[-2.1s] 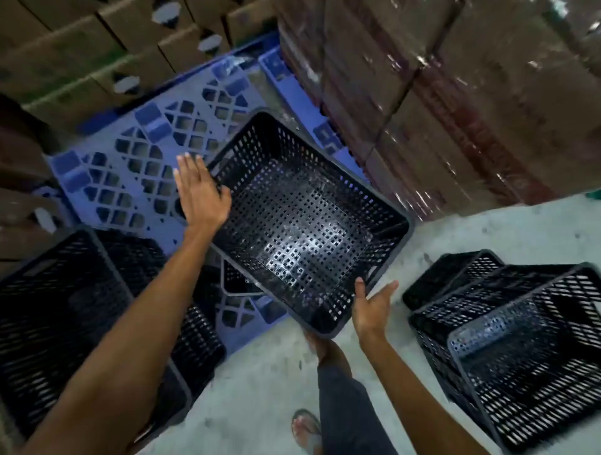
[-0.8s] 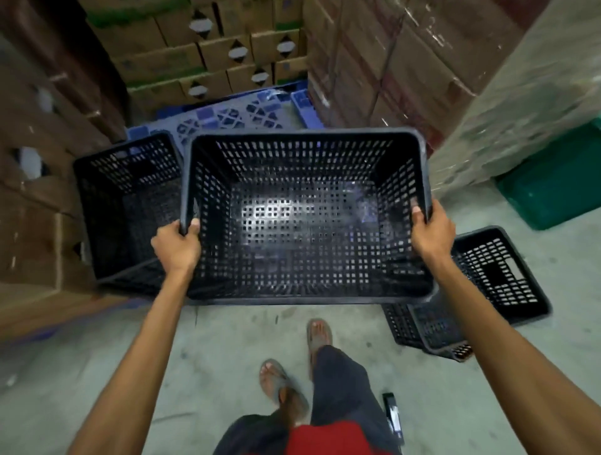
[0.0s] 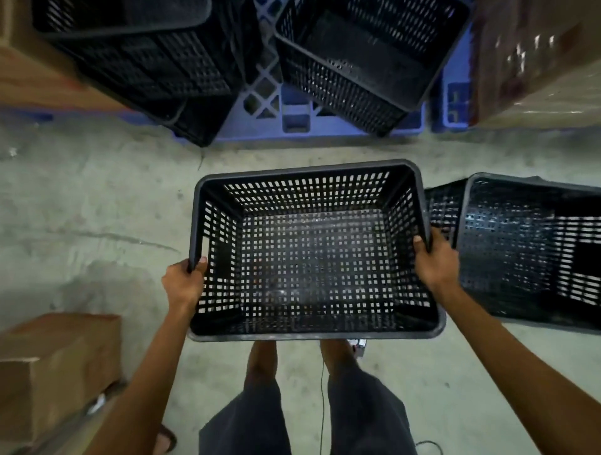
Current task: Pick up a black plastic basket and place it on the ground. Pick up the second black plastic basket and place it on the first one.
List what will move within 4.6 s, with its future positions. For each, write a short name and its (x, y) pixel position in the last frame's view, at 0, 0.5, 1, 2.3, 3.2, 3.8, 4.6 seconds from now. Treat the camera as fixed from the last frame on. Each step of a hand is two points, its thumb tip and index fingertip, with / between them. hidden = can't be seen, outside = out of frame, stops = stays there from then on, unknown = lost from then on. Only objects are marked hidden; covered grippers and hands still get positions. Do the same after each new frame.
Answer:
black plastic basket: (315, 253) (311, 208) (310, 208) (310, 215) stops
black plastic basket: (366, 58) (366, 58) (366, 58) (366, 29) (388, 40) (319, 215) (310, 202)
left hand: (205, 256)/(202, 265) (241, 211)/(238, 220) (253, 229)/(240, 222) outside (272, 9)/(260, 32) (216, 221)/(212, 239) (223, 210)/(223, 225)
right hand: (419, 235)/(422, 230) (375, 205)/(380, 204) (367, 221)/(379, 209) (418, 72)/(443, 71) (529, 84)/(540, 79) (441, 218)/(446, 211) (408, 214)/(413, 207)

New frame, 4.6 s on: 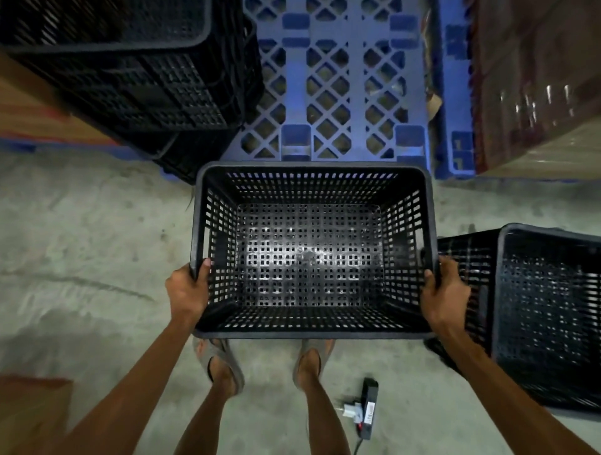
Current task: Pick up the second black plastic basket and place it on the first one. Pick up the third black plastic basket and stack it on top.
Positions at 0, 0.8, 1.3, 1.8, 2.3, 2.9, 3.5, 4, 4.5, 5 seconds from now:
black plastic basket: (127, 52) (127, 52) (127, 52) (127, 52) (127, 52) (197, 68) (185, 63) (203, 19) (299, 195) (324, 269)
left hand: (206, 258)/(204, 277) (210, 261)/(188, 242) (214, 265)/(204, 230) (199, 283)/(172, 245) outside outside outside outside outside (85, 268)/(82, 280)
right hand: (433, 270)/(438, 262) (423, 268)/(446, 244) (413, 259)/(427, 229) (380, 273)/(406, 228) outside (82, 5)/(112, 67) (142, 55)/(147, 90) outside outside (596, 262)/(593, 260)

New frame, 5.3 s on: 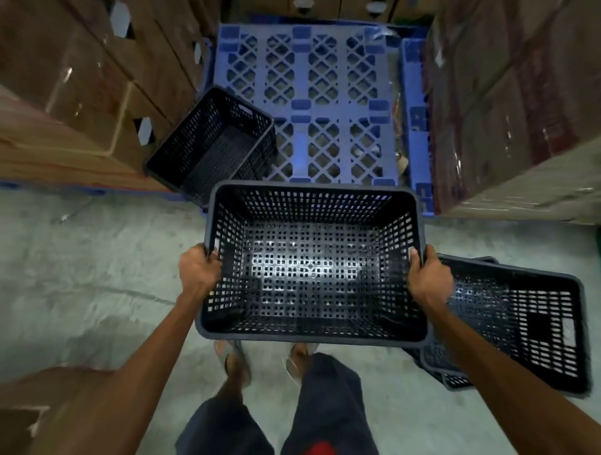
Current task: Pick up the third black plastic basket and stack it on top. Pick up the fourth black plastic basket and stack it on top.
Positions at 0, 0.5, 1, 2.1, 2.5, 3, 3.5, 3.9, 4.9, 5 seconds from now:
black plastic basket: (313, 264) (313, 270) (314, 265) (308, 274) (306, 278) (325, 249) stops
left hand: (213, 252)/(207, 260) (213, 255)/(205, 263) (211, 262)/(204, 262) (216, 275)/(209, 235) (219, 270)/(212, 233) (216, 278)/(209, 241) (87, 267)/(74, 234) (52, 234)/(49, 214) (184, 186)/(183, 194) (183, 189)/(183, 193)
right hand: (417, 250)/(428, 253) (412, 258)/(421, 263) (411, 267)/(414, 263) (406, 271)/(422, 244) (405, 275)/(418, 245) (352, 277)/(376, 247) (155, 220)/(177, 184) (115, 194)/(126, 158) (244, 109)/(254, 103) (246, 110)/(254, 113)

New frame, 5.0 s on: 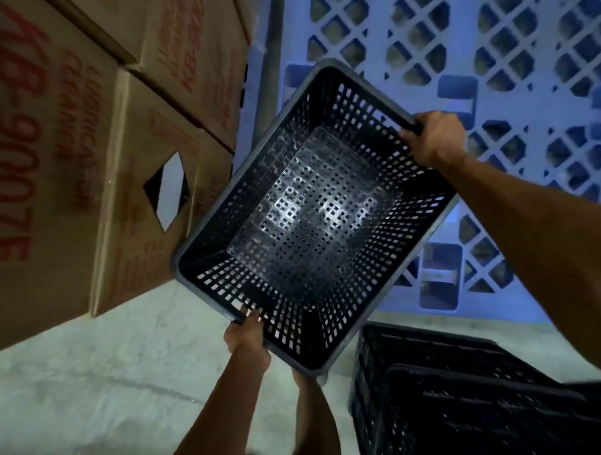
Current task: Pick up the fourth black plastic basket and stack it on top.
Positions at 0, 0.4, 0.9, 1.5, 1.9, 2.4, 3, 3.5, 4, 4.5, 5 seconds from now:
black plastic basket: (313, 216) (372, 198) hidden hidden hidden hidden outside outside outside outside outside
left hand: (258, 311)/(255, 311) (230, 325)/(234, 334) unknown
right hand: (402, 131)/(414, 134) outside unknown

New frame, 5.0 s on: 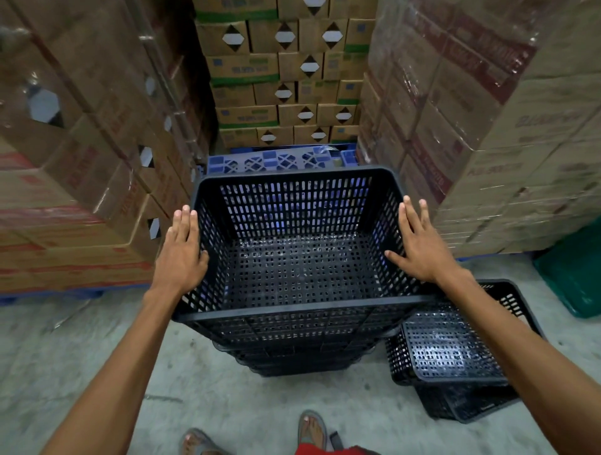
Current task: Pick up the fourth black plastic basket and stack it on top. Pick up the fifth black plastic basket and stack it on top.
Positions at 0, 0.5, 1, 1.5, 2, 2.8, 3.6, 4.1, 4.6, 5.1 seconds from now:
black plastic basket: (455, 338) (455, 338) (455, 338) (455, 338) (455, 338) (458, 329) (595, 259) outside outside (287, 117)
left hand: (202, 251)/(188, 213) (200, 251)/(190, 217) (392, 214)/(393, 187) (538, 338)/(539, 310) (500, 339)/(493, 335) (416, 336)/(389, 333) (489, 243)/(469, 254) outside/(522, 22) outside (60, 71)/(27, 86)
right hand: (385, 251)/(406, 205) (385, 248)/(411, 206) (480, 267)/(506, 256) (563, 399)/outside (563, 364)/(589, 359) (532, 328)/(551, 320) outside outside outside (523, 31)/(536, 31)

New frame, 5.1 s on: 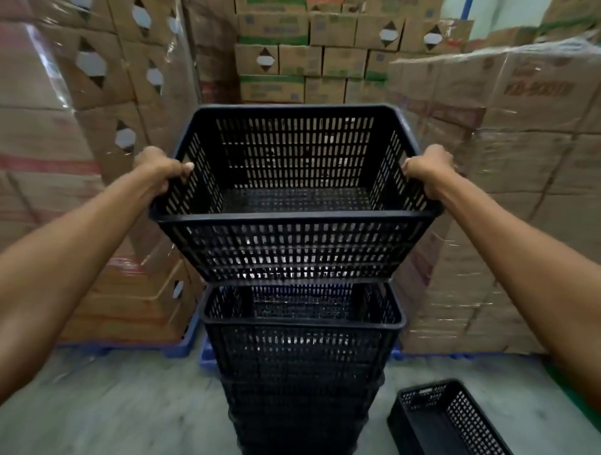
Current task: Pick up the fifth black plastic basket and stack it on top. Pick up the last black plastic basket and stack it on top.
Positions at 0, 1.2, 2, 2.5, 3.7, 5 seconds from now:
black plastic basket: (296, 192) (301, 228) (303, 236) (306, 235) (311, 228) hidden
black plastic basket: (446, 424) (446, 424) (446, 424) (446, 424) (446, 424) (446, 453)
left hand: (197, 167)/(177, 172) (205, 205)/(203, 165) (206, 210)/(203, 169) (214, 199)/(204, 167) (490, 141)/(481, 135) (423, 396)/(414, 390)
right hand: (407, 165)/(418, 165) (395, 195)/(397, 173) (404, 201)/(404, 178) (400, 199)/(406, 182) (528, 218)/(533, 232) outside

